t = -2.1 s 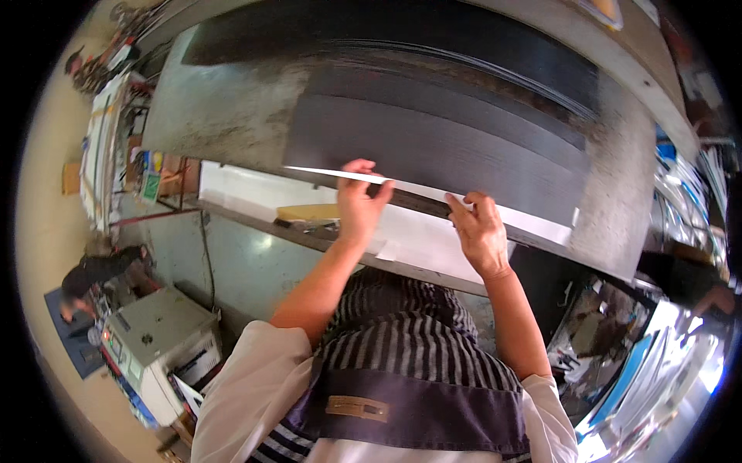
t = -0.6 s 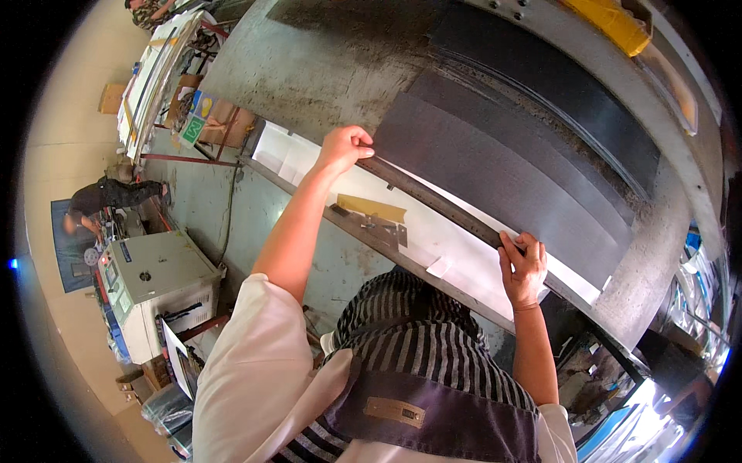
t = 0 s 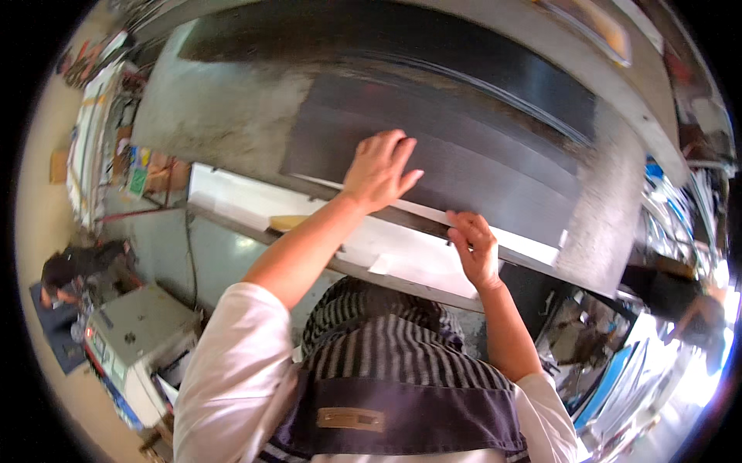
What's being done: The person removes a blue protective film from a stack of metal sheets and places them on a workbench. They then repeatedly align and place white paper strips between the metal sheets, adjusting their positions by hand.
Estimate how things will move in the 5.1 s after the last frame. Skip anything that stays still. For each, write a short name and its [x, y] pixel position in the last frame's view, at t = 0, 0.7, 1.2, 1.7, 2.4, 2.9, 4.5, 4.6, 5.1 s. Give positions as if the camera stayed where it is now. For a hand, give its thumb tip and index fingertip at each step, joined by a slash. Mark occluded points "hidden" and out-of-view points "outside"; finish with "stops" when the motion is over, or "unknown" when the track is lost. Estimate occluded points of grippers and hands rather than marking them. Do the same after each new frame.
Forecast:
tapered white strip: hidden hidden hidden hidden [493, 122] [493, 122] [467, 215] [463, 217] [433, 214]
dark metal sheet: [438, 179] [422, 177] [418, 177] [428, 181] [457, 160] [457, 160] hidden hidden hidden
dark metal sheet: [475, 56] [475, 56] [475, 56] [475, 56] [475, 56] [488, 69] [434, 176] stops
left hand: [419, 172]/[412, 140] [405, 179]/[406, 142] [352, 140]/[350, 120] [349, 211]/[378, 159] [420, 118]/[429, 82] [459, 72]/[462, 61] [393, 182]/[410, 168] [386, 183]/[402, 175] [386, 200]/[378, 195]
right hand: [458, 231]/[456, 215] [536, 214]/[545, 196] [541, 215]/[545, 200] [525, 269]/[544, 227] [578, 173]/[589, 160] [597, 131]/[598, 137] [579, 283]/[577, 271] [578, 276]/[575, 266] [549, 258]/[553, 259]

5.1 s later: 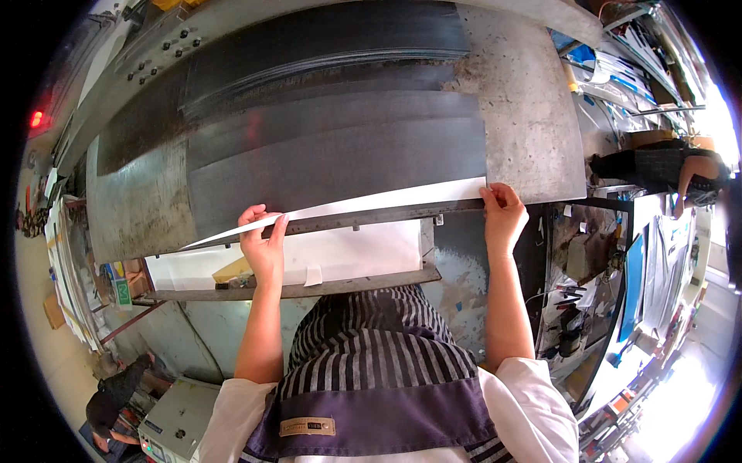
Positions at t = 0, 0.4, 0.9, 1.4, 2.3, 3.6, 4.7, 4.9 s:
tapered white strip: [342, 206] [343, 206] [337, 208] [343, 207] [316, 207] [344, 203] [345, 214] [345, 214]
dark metal sheet: [336, 169] [336, 169] [336, 169] [336, 169] [336, 169] [334, 173] [326, 177] [325, 181]
left hand: [284, 217]/[277, 215] [287, 215]/[278, 216] [292, 215]/[280, 215] [294, 216]/[285, 216] [234, 223]/[230, 227] [304, 176]/[288, 157] [257, 199]/[241, 172] [256, 200]/[240, 175]
right hand: [484, 190]/[490, 188] [485, 189]/[490, 189] [490, 187]/[494, 189] [490, 186]/[495, 188] [369, 221]/[356, 209] [369, 223]/[354, 210] [451, 151]/[452, 130] [455, 154]/[455, 134]

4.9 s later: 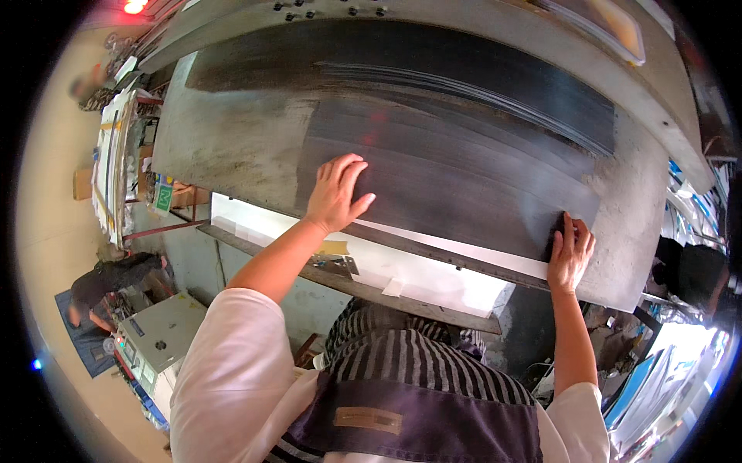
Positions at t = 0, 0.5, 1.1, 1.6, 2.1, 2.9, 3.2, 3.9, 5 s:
tapered white strip: [487, 126] [487, 126] [487, 126] [487, 126] [487, 126] [481, 119] [501, 161] [466, 234] [454, 236]
dark metal sheet: [438, 203] [450, 204] [465, 178] [465, 178] hidden hidden hidden hidden hidden
dark metal sheet: [470, 58] [470, 58] [470, 58] [501, 78] [451, 210] [446, 197] stops
left hand: [371, 195]/[364, 163] [371, 244]/[399, 188] [406, 163]/[417, 121] [471, 97]/[475, 66] [416, 246]/[431, 217] [446, 264]/[459, 254] [473, 257]/[492, 234] [382, 219]/[381, 214] [380, 218]/[374, 215]
right hand: [559, 233]/[566, 215] [545, 274]/[567, 239] [584, 207]/[595, 189] [623, 132]/[622, 135] [563, 266]/[578, 259] [581, 167]/[591, 156] [597, 251]/[590, 247] [579, 272]/[577, 268] [569, 271]/[573, 273]

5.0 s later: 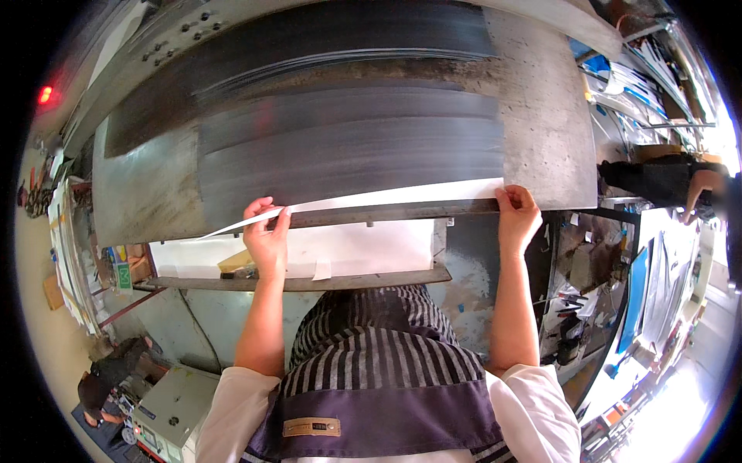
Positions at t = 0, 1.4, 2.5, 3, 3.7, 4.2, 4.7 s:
tapered white strip: [359, 199] [336, 202] [332, 201] [346, 197] [366, 201] stops
left hand: [286, 209]/[279, 208] [299, 207]/[290, 208] [241, 215]/[218, 210] [226, 191]/[213, 178] [296, 176]/[283, 151] [267, 171]/[267, 155] [307, 222]/[307, 162]
right hand: [501, 190]/[507, 190] [363, 217]/[350, 200] [371, 216]/[360, 200] [367, 214]/[354, 200] [458, 145]/[463, 128] [473, 143]/[472, 138] [508, 176]/[528, 155]

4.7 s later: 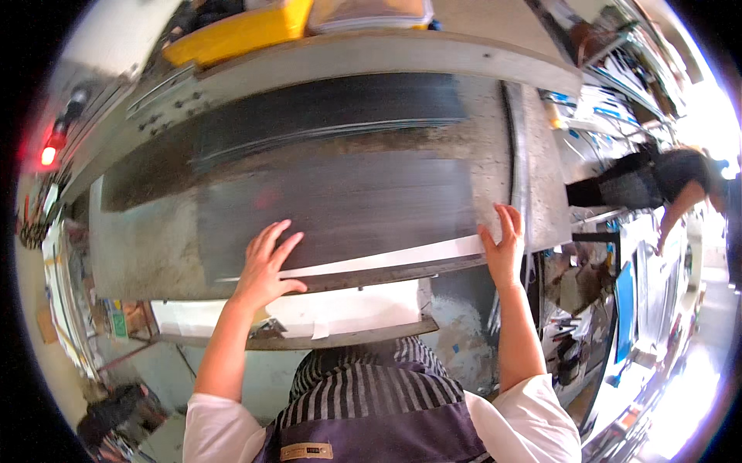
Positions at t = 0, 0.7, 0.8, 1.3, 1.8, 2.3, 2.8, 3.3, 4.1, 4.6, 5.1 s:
dark metal sheet: [330, 104] [330, 104] [330, 104] [330, 104] [330, 104] [330, 104] [333, 111] [361, 98] [345, 274] [336, 253] [340, 250]
bundle of narrow dark strips: [517, 185] [514, 200] [520, 208] [460, 224] [351, 190] [307, 153] [323, 148] stops
left hand: [303, 288]/[299, 235] [498, 259]/[497, 232] [515, 242]/[490, 215] [473, 234]/[468, 233] [318, 226]/[325, 198] [275, 177]/[272, 147] [306, 147]/[302, 123] [312, 140]/[319, 156] [239, 299]/[235, 287] [242, 276]/[235, 268] [255, 291]/[261, 307]
right hand: [482, 228]/[499, 207] [507, 267]/[496, 265] [509, 272]/[502, 271] [462, 288]/[465, 268] [449, 170]/[426, 144] [376, 158]/[365, 129] [457, 102]/[465, 92] [488, 105]/[487, 106] [481, 267]/[485, 264] [479, 233]/[485, 225] [492, 231]/[504, 219]

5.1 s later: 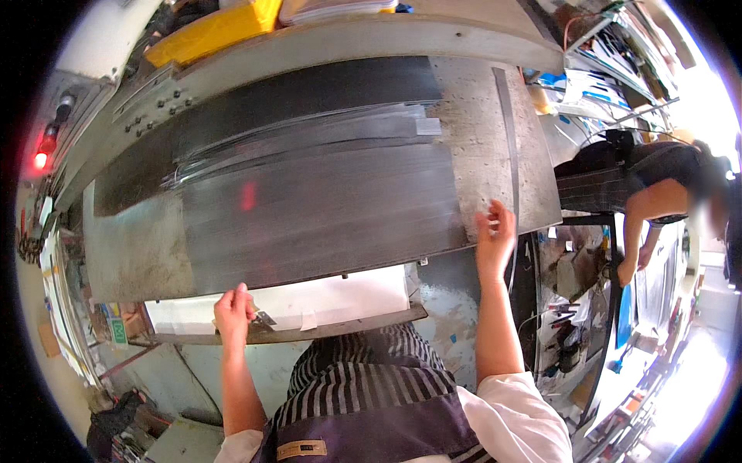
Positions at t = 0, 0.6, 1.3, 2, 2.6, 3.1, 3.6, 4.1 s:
tapered white strip: [514, 174] [435, 205] [324, 264] [316, 283] [325, 261] [329, 258] [317, 259] [327, 257]
left hand: [242, 284]/[249, 301] [436, 225]/[440, 224] [295, 299]/[291, 277] [294, 280]/[303, 269] [280, 270]/[273, 268] [284, 268]/[276, 266] [289, 267]/[279, 268] [292, 267]/[282, 269]
right hand: [479, 215]/[491, 202] [407, 292]/[399, 286] [399, 249]/[388, 242] [436, 267]/[434, 259] [461, 228]/[466, 227] [463, 227]/[467, 229] [467, 225]/[471, 227] [468, 226]/[477, 224]

